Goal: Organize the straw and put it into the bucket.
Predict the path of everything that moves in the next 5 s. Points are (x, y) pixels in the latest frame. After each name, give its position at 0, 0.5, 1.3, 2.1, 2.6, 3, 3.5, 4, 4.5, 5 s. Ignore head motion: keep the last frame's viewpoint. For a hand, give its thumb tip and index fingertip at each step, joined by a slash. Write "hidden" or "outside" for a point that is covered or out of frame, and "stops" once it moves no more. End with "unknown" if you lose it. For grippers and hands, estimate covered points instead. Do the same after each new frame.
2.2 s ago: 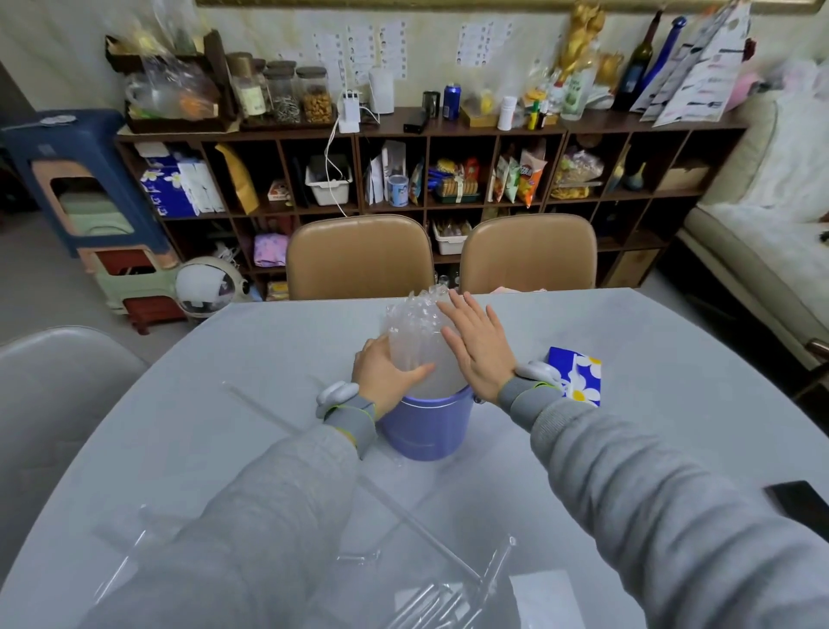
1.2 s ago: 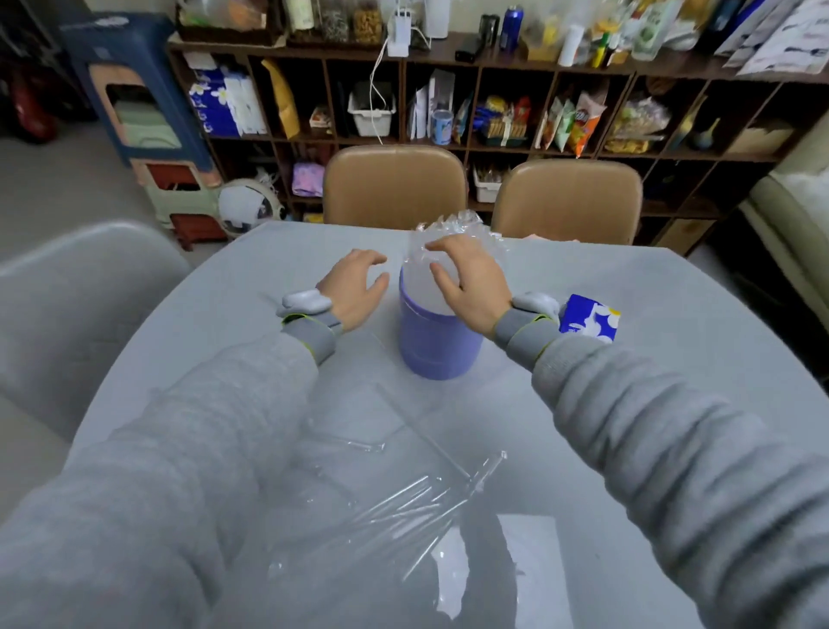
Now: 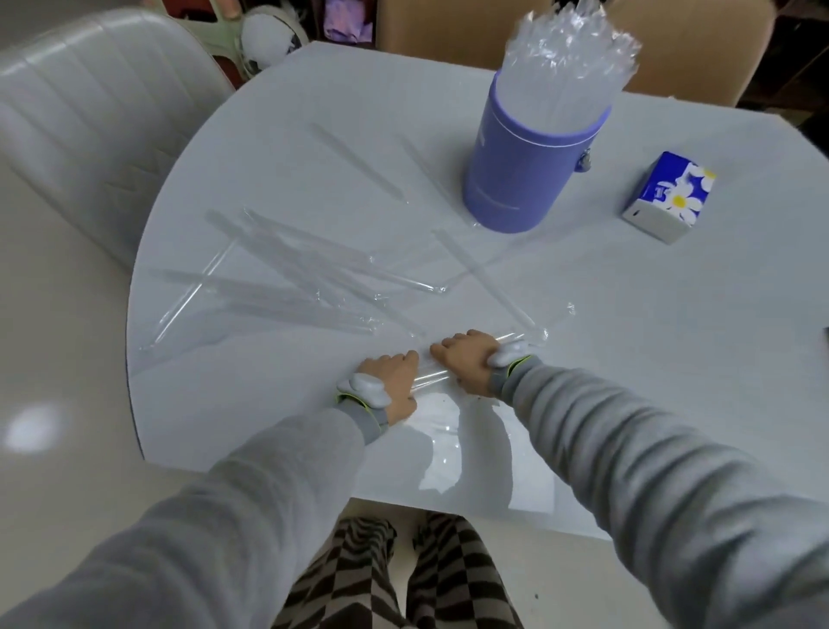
purple bucket: (527, 163) (527, 163) (527, 163) (527, 163) (527, 163) (527, 163) (515, 184) (517, 197) (508, 197) (490, 188)
bunch of clear wrapped straws: (443, 372) (436, 307) (537, 353) (487, 272) (499, 228) (553, 162) (583, 179) (589, 188) (604, 175) (664, 42)
left hand: (411, 389)/(406, 368) (397, 234)/(404, 255) (424, 289)/(418, 293) (434, 220)/(410, 221) (499, 167)/(492, 167) (544, 81)/(536, 93) (538, 140)/(532, 151) (578, 151)/(579, 75) (558, 123)/(569, 63) (557, 101)/(573, 62)
right hand: (456, 375)/(439, 352) (468, 323)/(468, 315) (528, 359)/(511, 348) (485, 294)/(487, 280) (467, 243)/(476, 235) (527, 183)/(534, 165) (567, 141)/(585, 151) (576, 164)/(576, 164) (584, 147)/(585, 143) (654, 8)/(664, 4)

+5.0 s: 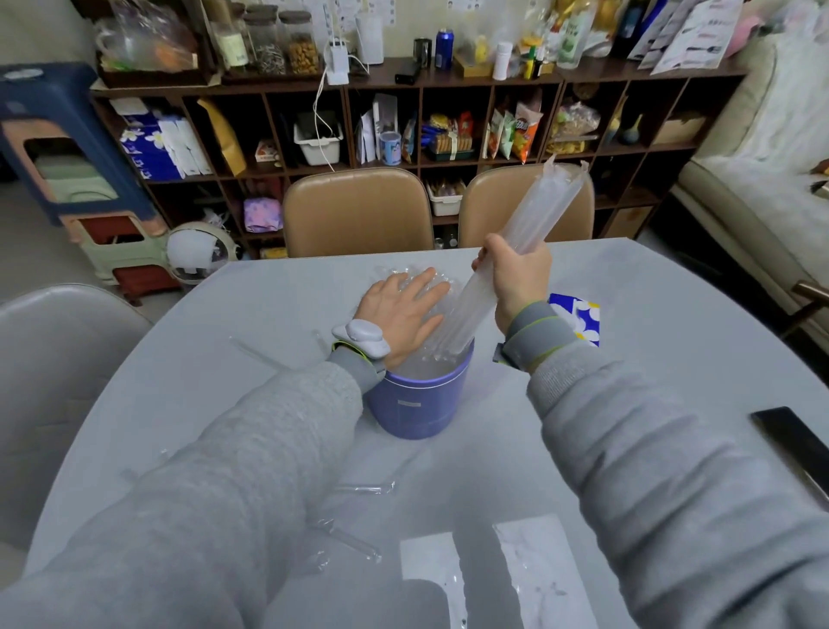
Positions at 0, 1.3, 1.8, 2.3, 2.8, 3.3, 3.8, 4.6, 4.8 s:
bunch of clear wrapped straws: (505, 259) (427, 323) hidden hidden hidden hidden hidden hidden hidden
bunch of clear wrapped straws: (352, 489) (352, 489) (352, 489) (352, 489) (207, 490) (236, 475) (291, 478) (249, 463) (232, 457)
bunch of clear wrapped straws: (337, 538) (337, 538) (337, 538) (337, 538) (337, 538) (337, 538) (210, 557) (232, 549) (209, 564)
left hand: (438, 311)/(442, 277) (416, 342)/(394, 276) (250, 387)/(243, 373) (130, 597)/(107, 565) (117, 595)/(113, 562) (78, 560)/(87, 551) (141, 544)/(172, 522) (206, 546)/(209, 531) (203, 583)/(206, 550)
right hand: (487, 245)/(492, 244) (431, 341)/(431, 291) (284, 361)/(279, 347) (255, 510)/(267, 459) (298, 488)/(294, 474) (298, 475)/(305, 469) (305, 477)/(306, 462) (285, 471)/(286, 458) (272, 467)/(275, 457)

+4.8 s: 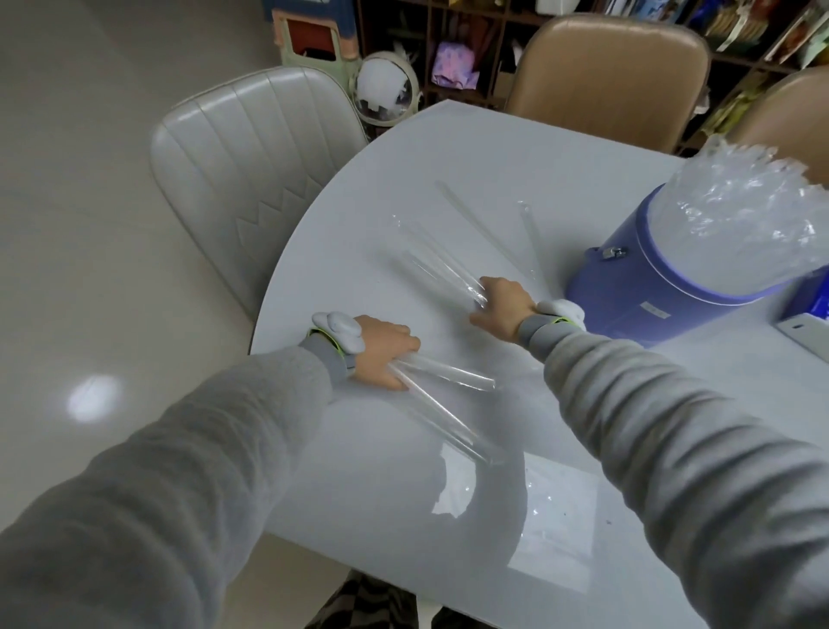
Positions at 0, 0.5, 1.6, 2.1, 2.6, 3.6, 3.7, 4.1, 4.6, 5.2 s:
bunch of clear wrapped straws: (473, 288) (510, 297) (505, 249) (552, 232) (536, 239) (534, 207) (531, 219) (542, 244) outside outside
bunch of clear wrapped straws: (402, 370) (404, 371) (413, 254) (404, 218) (440, 244) (421, 224) (423, 233) (436, 234) (587, 186) (609, 242)
left hand: (405, 381)/(405, 357) (398, 373)/(399, 363) (437, 250)/(431, 240) (435, 219)/(449, 217) (460, 226)/(482, 229) (450, 214)/(446, 205) (454, 226)/(450, 218) (467, 230)/(469, 223) (665, 210)/(633, 210) (710, 279)/(664, 272)
right hand: (476, 315)/(481, 307) (501, 320)/(507, 317) (478, 256)/(486, 251) (545, 252)/(544, 244) (540, 256)/(542, 250) (511, 204)/(510, 213) (502, 220)/(504, 229) (517, 242)/(520, 240) outside outside

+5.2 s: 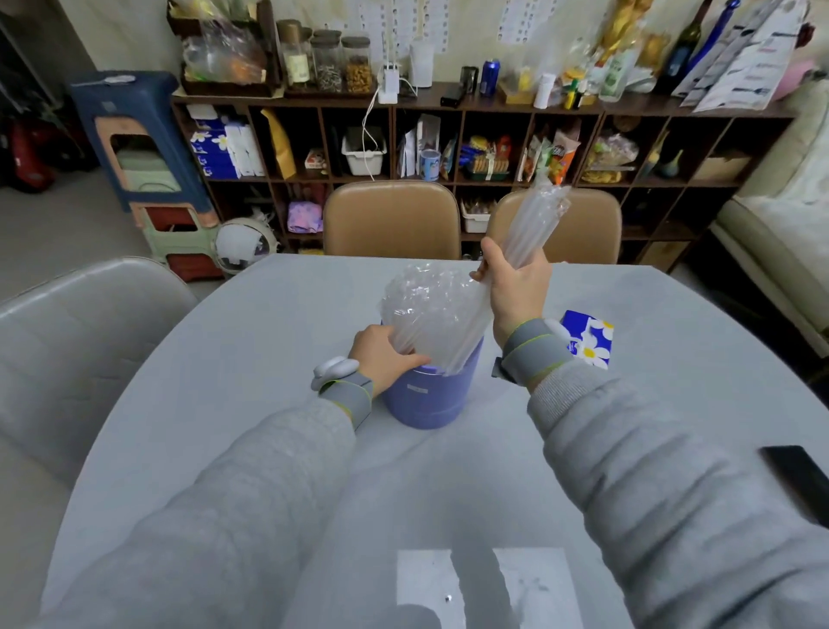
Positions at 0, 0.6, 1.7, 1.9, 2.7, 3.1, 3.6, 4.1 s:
bunch of clear wrapped straws: (505, 275) (464, 308) hidden hidden hidden hidden hidden hidden
bunch of clear wrapped straws: (402, 337) (403, 332) (346, 346) (323, 300) (351, 277) (395, 303) hidden hidden
left hand: (430, 357)/(401, 359) (418, 353)/(403, 358) (383, 331)/(380, 334) (354, 281)/(352, 288) (366, 255)/(371, 272) (418, 309)/(391, 300) (416, 259)/(399, 234) (424, 321)/(412, 283)
right hand: (486, 242)/(497, 244) (440, 314)/(454, 314) (408, 346)/(429, 274) (389, 346)/(402, 279) (409, 305)/(431, 280) (417, 310)/(425, 277) (437, 306)/(436, 281) (439, 314)/(440, 285)

